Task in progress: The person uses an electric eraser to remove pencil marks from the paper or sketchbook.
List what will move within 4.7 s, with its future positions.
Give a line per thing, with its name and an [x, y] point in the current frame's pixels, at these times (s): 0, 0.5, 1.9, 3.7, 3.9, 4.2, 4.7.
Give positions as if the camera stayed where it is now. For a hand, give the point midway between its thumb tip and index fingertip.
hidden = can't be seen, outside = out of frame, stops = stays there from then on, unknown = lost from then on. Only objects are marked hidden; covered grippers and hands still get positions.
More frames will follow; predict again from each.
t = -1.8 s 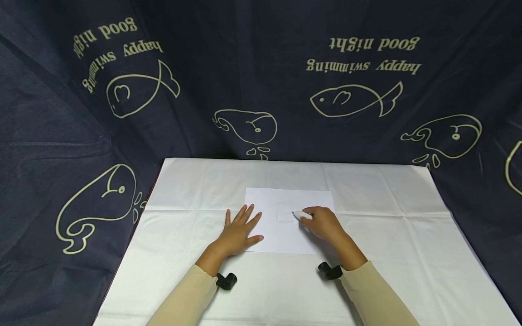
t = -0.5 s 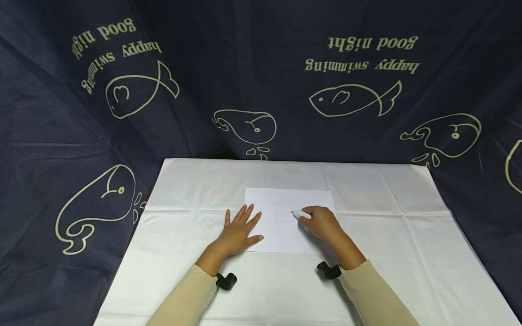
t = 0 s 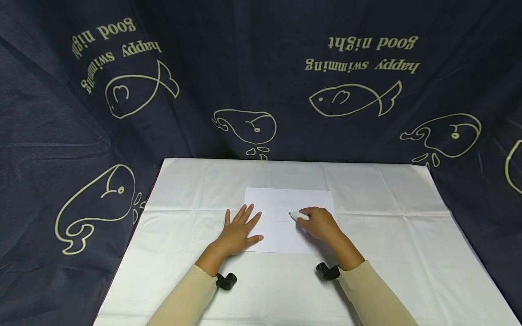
white electric eraser: [300, 216] [301, 216] [295, 207] [287, 205] stops
right hand: [304, 217] [305, 216] [298, 206] [290, 206] stops

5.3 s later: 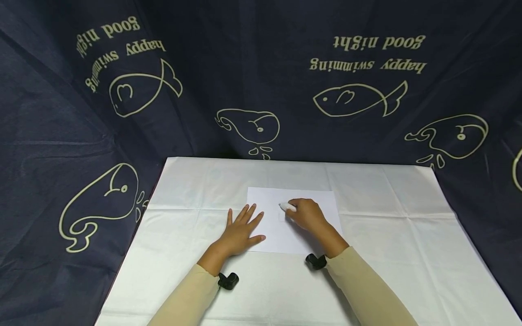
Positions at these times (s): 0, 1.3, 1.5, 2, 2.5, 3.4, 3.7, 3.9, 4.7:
right hand: [293, 207] [294, 206] [293, 209] [294, 216] stops

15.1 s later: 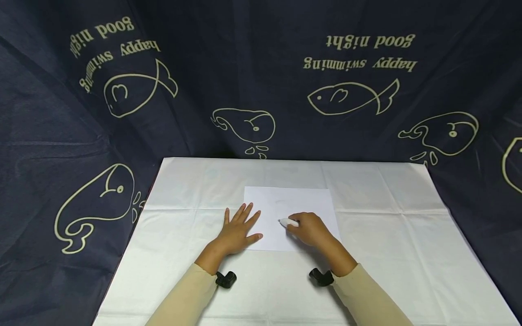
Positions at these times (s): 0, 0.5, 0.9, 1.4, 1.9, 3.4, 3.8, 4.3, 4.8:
white electric eraser: [290, 223] [290, 222] [289, 222] [288, 222] [288, 221] [296, 222] [299, 222] stops
right hand: [293, 224] [293, 223] [292, 224] [292, 223] [292, 224] [299, 223] [303, 224] stops

